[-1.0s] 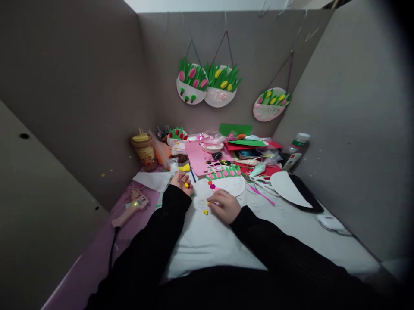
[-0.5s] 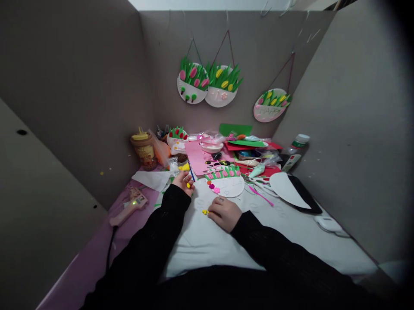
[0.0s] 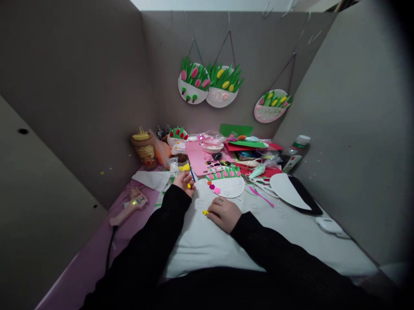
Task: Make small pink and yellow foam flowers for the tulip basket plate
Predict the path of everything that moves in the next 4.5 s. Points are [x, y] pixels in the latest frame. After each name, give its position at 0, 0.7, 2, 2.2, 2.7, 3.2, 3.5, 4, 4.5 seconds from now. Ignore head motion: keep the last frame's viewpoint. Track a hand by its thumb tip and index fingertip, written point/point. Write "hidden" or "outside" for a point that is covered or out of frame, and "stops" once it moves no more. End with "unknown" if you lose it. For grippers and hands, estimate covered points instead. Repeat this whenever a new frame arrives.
yellow foam clay lump: [189, 185] [189, 185] [206, 187] stops
left hand: [184, 171]/[189, 174] [183, 172]/[187, 175] [207, 184]/[206, 189] stops
right hand: [207, 213]/[209, 214] [208, 212]/[204, 211] [208, 187]/[204, 183] [210, 186]/[206, 185] stops

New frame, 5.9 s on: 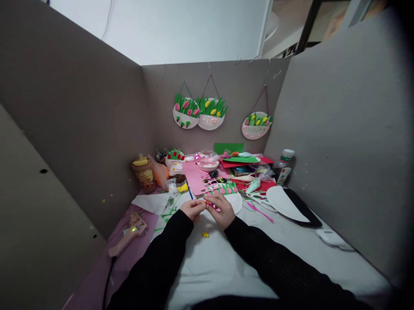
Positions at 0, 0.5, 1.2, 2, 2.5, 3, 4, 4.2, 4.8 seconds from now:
yellow foam clay lump: [206, 203] [192, 209] [197, 209] [205, 207] [210, 202] [205, 205] [193, 202] [188, 198] [187, 197]
left hand: [206, 203]/[205, 206] [192, 190]/[199, 196] [185, 191]/[196, 195] [206, 203]/[206, 208] [205, 202]/[204, 208] [206, 203]/[205, 211] [176, 195]/[192, 193] [174, 192]/[188, 191] [175, 190]/[186, 190]
right hand: [208, 205]/[203, 198] [208, 205]/[207, 205] [203, 211]/[200, 209] [207, 206]/[204, 203] [213, 201]/[210, 203] [207, 206]/[204, 203] [197, 218]/[190, 208] [197, 220]/[190, 210] [193, 223]/[188, 208]

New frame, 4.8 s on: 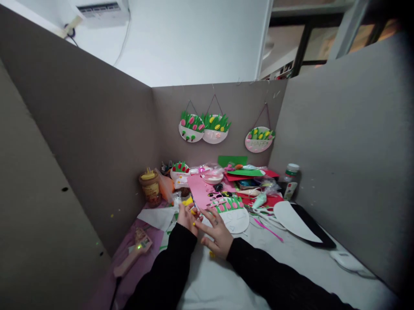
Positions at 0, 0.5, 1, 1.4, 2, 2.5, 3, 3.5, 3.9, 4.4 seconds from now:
left hand: [181, 204]/[193, 205] [180, 204]/[192, 205] [182, 205]/[196, 207] [181, 203]/[195, 206] [177, 207]/[194, 205] [177, 207]/[194, 204] [179, 207]/[195, 205] [178, 207]/[193, 205] [178, 208]/[193, 206] [174, 210]/[189, 207]
right hand: [200, 241]/[194, 224] [198, 248]/[192, 226] [200, 248]/[195, 223] [200, 251]/[196, 223] [199, 245]/[197, 220] [198, 249]/[194, 226] [199, 243]/[197, 220] [200, 247]/[194, 229] stops

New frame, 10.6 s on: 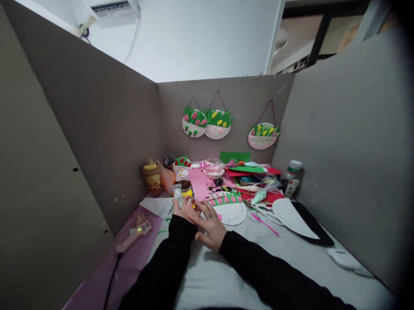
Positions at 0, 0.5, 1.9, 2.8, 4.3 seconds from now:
right hand: [193, 238]/[190, 216] [194, 231]/[192, 210] [194, 232]/[192, 211] [194, 237]/[189, 216] [203, 218]/[198, 216]

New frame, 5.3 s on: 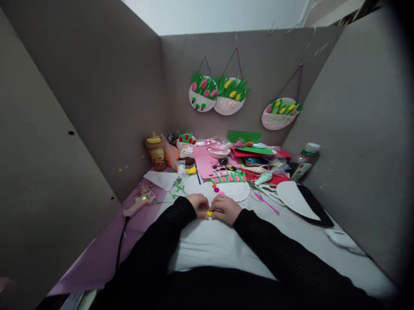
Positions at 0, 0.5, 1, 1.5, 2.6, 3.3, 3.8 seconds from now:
yellow foam clay lump: hidden hidden hidden [201, 187] [210, 184] stops
left hand: [212, 205]/[207, 207] [210, 220]/[207, 211] [211, 217]/[210, 208] [189, 168]/[201, 174] [212, 185]/[209, 187] [213, 185]/[209, 192] [209, 180]/[209, 185]
right hand: [209, 215]/[210, 213] [212, 213]/[212, 213] [212, 211]/[209, 212] [207, 191]/[203, 185] [214, 185]/[211, 183] [213, 187]/[211, 187] [214, 185]/[211, 182]

